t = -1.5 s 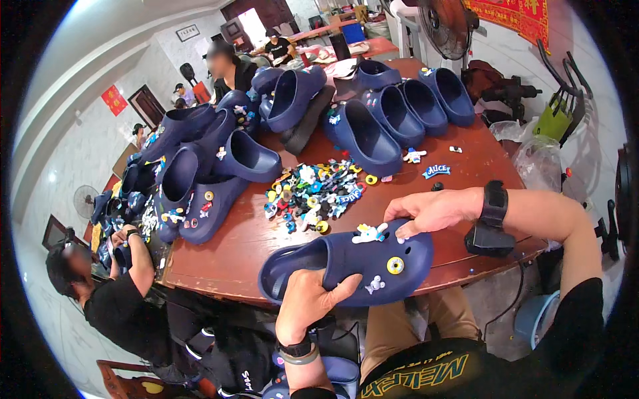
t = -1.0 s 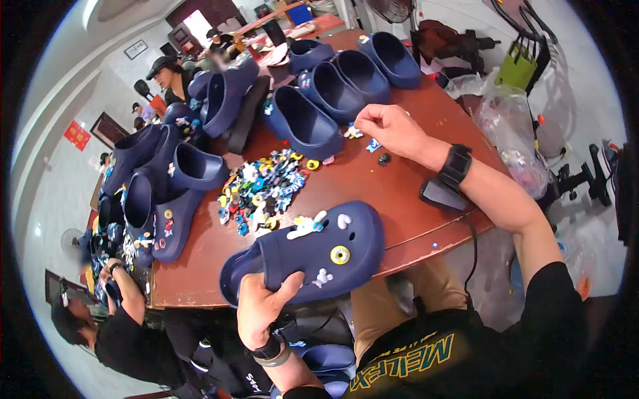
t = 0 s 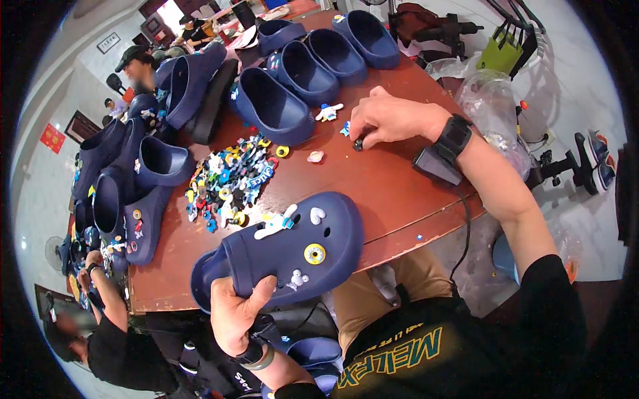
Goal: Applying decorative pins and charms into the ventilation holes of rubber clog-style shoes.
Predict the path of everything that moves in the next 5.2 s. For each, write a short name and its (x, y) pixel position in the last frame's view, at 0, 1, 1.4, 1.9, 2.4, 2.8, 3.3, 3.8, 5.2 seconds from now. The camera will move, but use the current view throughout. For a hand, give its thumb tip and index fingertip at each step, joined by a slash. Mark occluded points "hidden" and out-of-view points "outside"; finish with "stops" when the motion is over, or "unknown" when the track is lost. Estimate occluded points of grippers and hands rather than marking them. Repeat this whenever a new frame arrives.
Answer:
navy clog with white and yellow charms: (282, 253) (272, 259) (270, 255) (273, 257) (274, 260) (276, 260) (274, 254) (278, 255) (220, 135)
small black and white charm: (358, 145) (328, 237) (325, 233) hidden hidden hidden (335, 230) (329, 230) hidden
left hand: (272, 278)/(267, 276) (283, 283)/(276, 279) (283, 282)/(274, 280) (280, 279)/(271, 283) (286, 275)/(276, 272) (288, 275)/(277, 274) (283, 272)/(273, 270) (277, 278)/(268, 274) (210, 225)/(201, 188)
right hand: (366, 148)/(362, 141) (366, 246)/(349, 240) (361, 252)/(347, 242) (331, 236)/(331, 233) (343, 242)/(319, 207) (340, 236)/(319, 205) (328, 225)/(307, 202) (363, 262)/(307, 199) (331, 194)/(315, 166)

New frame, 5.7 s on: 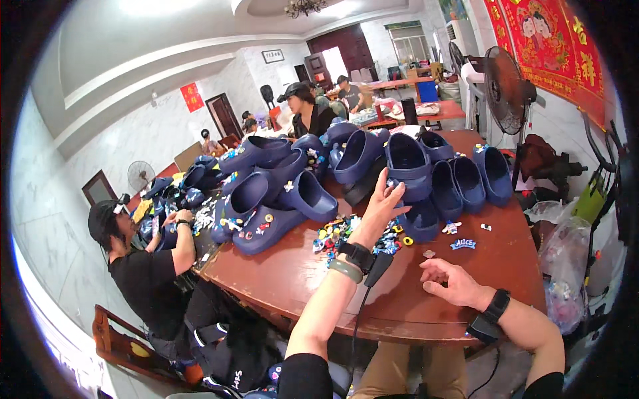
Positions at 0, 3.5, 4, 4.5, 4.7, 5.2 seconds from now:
left hand: (401, 184)/(385, 170) (371, 306)/(372, 303) (358, 314)/(359, 312) (369, 309)/(370, 307) stops

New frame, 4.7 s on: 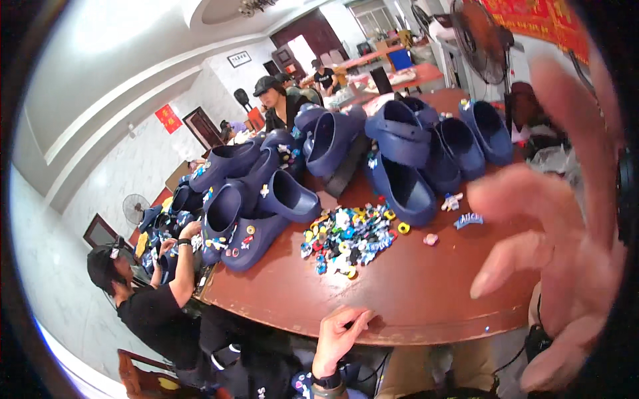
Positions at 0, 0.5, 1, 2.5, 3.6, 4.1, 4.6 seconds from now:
left hand: (368, 316)/(369, 314) (367, 313)/(368, 311) (370, 314)/(372, 312) (395, 303)/(364, 255) (380, 305)/(347, 286) (387, 323)/(366, 298) (385, 330)/(369, 307)
right hand: (523, 336)/(583, 113) (556, 194)/(550, 150) (409, 322)/(420, 316) (408, 297)/(421, 294) (433, 312)/(445, 306) (464, 320)/(471, 311) unknown

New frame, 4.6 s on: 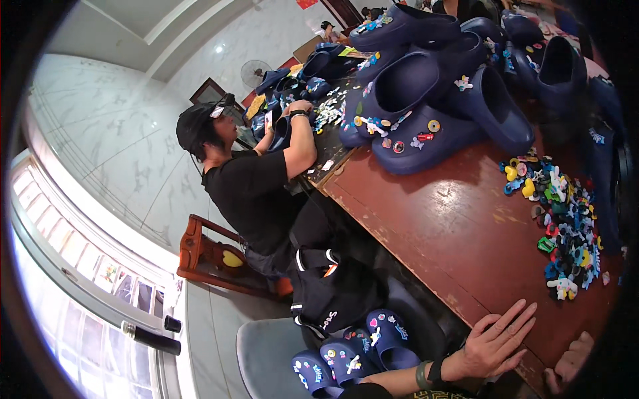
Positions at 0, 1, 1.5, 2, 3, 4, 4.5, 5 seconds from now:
left hand: (519, 348)/(529, 315) (519, 331)/(531, 306) (520, 322)/(529, 301) unknown

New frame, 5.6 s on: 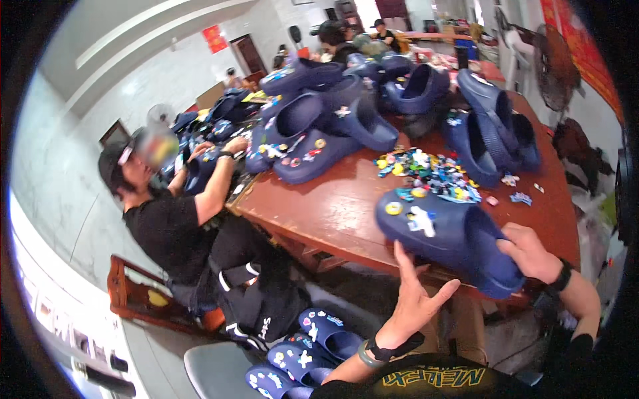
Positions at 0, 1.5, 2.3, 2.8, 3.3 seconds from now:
navy clog with Alice charm: (449, 239) (424, 254) stops
left hand: (453, 280)/(392, 239) (416, 273)/(394, 236) (455, 253)/(436, 231) (461, 270)/(445, 258) (457, 270)/(447, 259)
right hand: (501, 248)/(500, 248) (489, 230)/(481, 210) unknown

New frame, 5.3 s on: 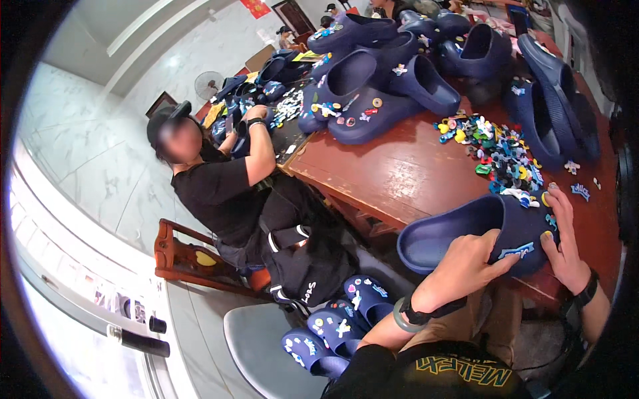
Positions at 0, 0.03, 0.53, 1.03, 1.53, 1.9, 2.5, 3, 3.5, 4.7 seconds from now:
navy clog with white and yellow charms: (548, 80) (548, 80) (548, 80) (548, 80) (548, 80) (552, 78) (529, 63) (535, 60) stops
navy clog with Alice charm: (479, 234) (480, 234) (479, 233) (478, 232) (483, 234) (486, 236) (485, 234) (477, 233) (502, 226) (501, 218)
left hand: (512, 259)/(499, 245) (512, 259)/(498, 246) (507, 258)/(494, 246) (506, 261)/(495, 248) (513, 256)/(499, 246) (516, 259)/(504, 247) (514, 255)/(502, 244) (507, 257)/(497, 245) (521, 250)/(510, 243) (513, 247)/(504, 232)
right hand: (544, 239)/(548, 199) (544, 239)/(548, 199) (538, 242)/(543, 200) (563, 221)/(562, 179) (584, 149)/(581, 116) (580, 134)/(575, 109) (545, 67)/(544, 55) (537, 97)/(533, 77) unknown

